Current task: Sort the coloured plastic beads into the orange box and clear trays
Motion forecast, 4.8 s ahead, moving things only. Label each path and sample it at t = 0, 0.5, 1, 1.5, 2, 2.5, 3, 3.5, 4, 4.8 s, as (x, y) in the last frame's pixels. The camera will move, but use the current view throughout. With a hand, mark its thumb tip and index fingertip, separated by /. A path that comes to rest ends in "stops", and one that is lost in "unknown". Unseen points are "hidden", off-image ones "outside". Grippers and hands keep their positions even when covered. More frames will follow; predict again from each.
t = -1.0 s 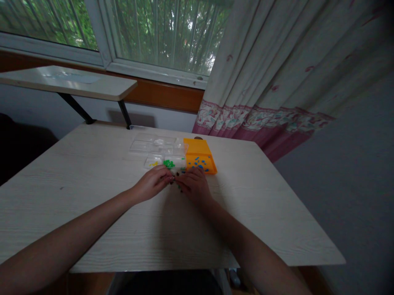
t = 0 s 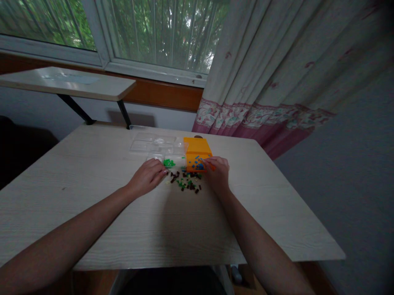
small green bead: hidden hidden hidden hidden hidden hidden hidden hidden (174, 175) (168, 162)
left hand: (166, 172)/(166, 175) (168, 181)/(167, 177) (168, 185)/(166, 182) (173, 186)/(170, 180) (172, 183)/(171, 180) (171, 182)/(171, 181) (172, 183)/(171, 180) (176, 181)/(174, 175) (173, 178)/(170, 176) (167, 164)/(167, 161)
right hand: (205, 161)/(204, 162) (205, 161)/(203, 163) (202, 161)/(201, 164) (198, 164)/(198, 166) (192, 171)/(189, 170) (194, 176)/(192, 174) (189, 177)/(188, 176) (180, 177)/(178, 177) (180, 176)/(177, 177) (182, 186)/(181, 184)

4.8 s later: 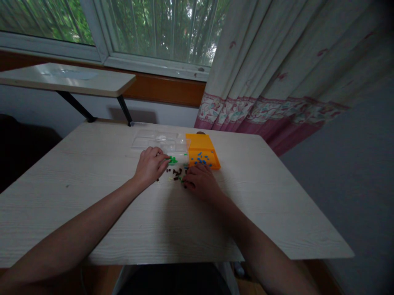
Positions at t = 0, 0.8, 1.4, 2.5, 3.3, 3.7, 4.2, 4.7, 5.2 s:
small blue bead: hidden hidden hidden hidden hidden hidden (189, 169) (206, 160) (206, 161)
left hand: (169, 162)/(169, 158) (179, 180)/(179, 178) (172, 160)/(171, 158) (180, 172)/(187, 169) (179, 177)/(183, 175) (179, 179)/(184, 176) (180, 179)/(182, 175) stops
right hand: (185, 183)/(184, 181) (186, 179)/(184, 178) (191, 161)/(191, 162) (196, 174)/(191, 172) (196, 175)/(193, 173) (195, 176)/(192, 174) (195, 169)/(194, 169) (208, 159)/(206, 160) (204, 161)/(202, 162)

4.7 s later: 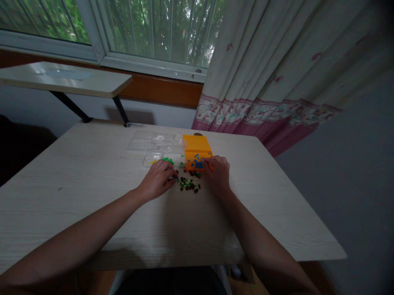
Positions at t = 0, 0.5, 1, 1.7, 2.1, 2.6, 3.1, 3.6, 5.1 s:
small blue bead: hidden hidden hidden hidden (185, 173) (203, 161) (201, 161) (202, 161) hidden
left hand: (175, 179)/(177, 177) (176, 180)/(177, 177) (177, 179)/(175, 178) (179, 177)/(177, 177) (175, 171)/(176, 173) (174, 180)/(171, 175) (173, 180)/(171, 176) (173, 177)/(173, 177) (167, 159)/(167, 158)
right hand: (204, 160)/(203, 161) (200, 162)/(199, 163) (188, 174)/(185, 173) (182, 180)/(179, 178) (187, 174)/(184, 174) (204, 159)/(204, 161) (202, 161)/(201, 160) (201, 161)/(200, 162) (180, 183)/(179, 183)

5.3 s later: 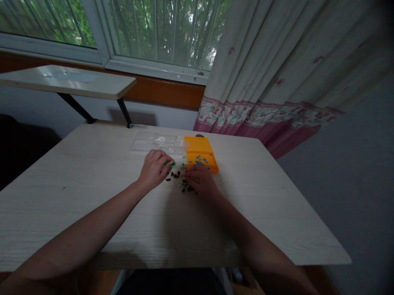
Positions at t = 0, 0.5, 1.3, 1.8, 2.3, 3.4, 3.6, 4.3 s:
small green bead: hidden (183, 171) (173, 163) (173, 162) (172, 162) hidden hidden hidden
left hand: (172, 163)/(173, 161) (181, 177)/(186, 170) (173, 163)/(172, 161) (172, 162)/(171, 161) (172, 162)/(171, 160) (174, 167)/(178, 164) (179, 178)/(185, 174) (181, 178)/(182, 176)
right hand: (184, 178)/(182, 177) (185, 174)/(183, 175) (188, 186)/(185, 183) (188, 186)/(186, 183) (187, 184)/(185, 184) (187, 183)/(186, 184) (187, 180)/(186, 180) (185, 177)/(184, 178)

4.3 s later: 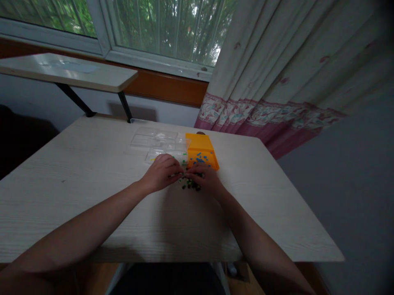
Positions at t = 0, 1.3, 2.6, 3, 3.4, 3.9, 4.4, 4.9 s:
small green bead: (185, 173) (172, 155) hidden hidden hidden hidden hidden hidden
small green bead: hidden hidden hidden hidden (187, 169) (185, 168) (180, 162) (173, 157)
left hand: (182, 175)/(182, 173) (170, 158)/(173, 154) (173, 160)/(172, 159) (170, 157)/(169, 156) (169, 155)/(170, 153) (183, 172)/(185, 166) (177, 164)/(179, 161) (172, 157)/(171, 155)
right hand: (186, 174)/(185, 175) (189, 182)/(186, 182) (184, 180)/(181, 177) (182, 181)/(181, 181) (187, 171)/(186, 171) (186, 170)/(185, 171) (188, 172)/(187, 172) (190, 184)/(190, 181)

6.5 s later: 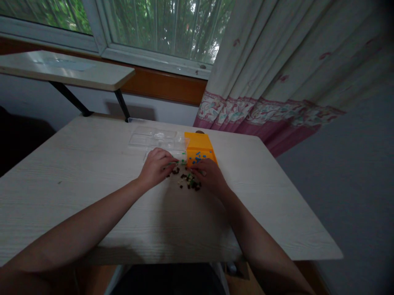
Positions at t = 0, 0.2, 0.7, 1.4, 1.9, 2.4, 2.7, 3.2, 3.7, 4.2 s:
small green bead: (178, 161) (171, 155) (170, 155) hidden hidden hidden hidden hidden hidden hidden
small green bead: hidden hidden hidden (184, 172) (171, 156) (170, 155) hidden hidden hidden hidden
small green bead: hidden hidden hidden hidden hidden hidden hidden (186, 171) (185, 172) (174, 160)
left hand: (176, 164)/(178, 161) (170, 155)/(170, 153) (169, 157)/(170, 154) (181, 175)/(182, 171) (169, 157)/(169, 155) (169, 156)/(168, 154) (167, 154)/(168, 153) (180, 176)/(186, 170) (181, 176)/(183, 173) (173, 160)/(172, 158)
right hand: (191, 170)/(189, 170) (192, 174)/(190, 173) (191, 175)/(190, 175) (186, 174)/(185, 173) (194, 179)/(193, 179) (195, 180)/(193, 182) (193, 178)/(192, 179) (189, 175)/(187, 175) (186, 175)/(184, 174) (195, 183)/(192, 183)

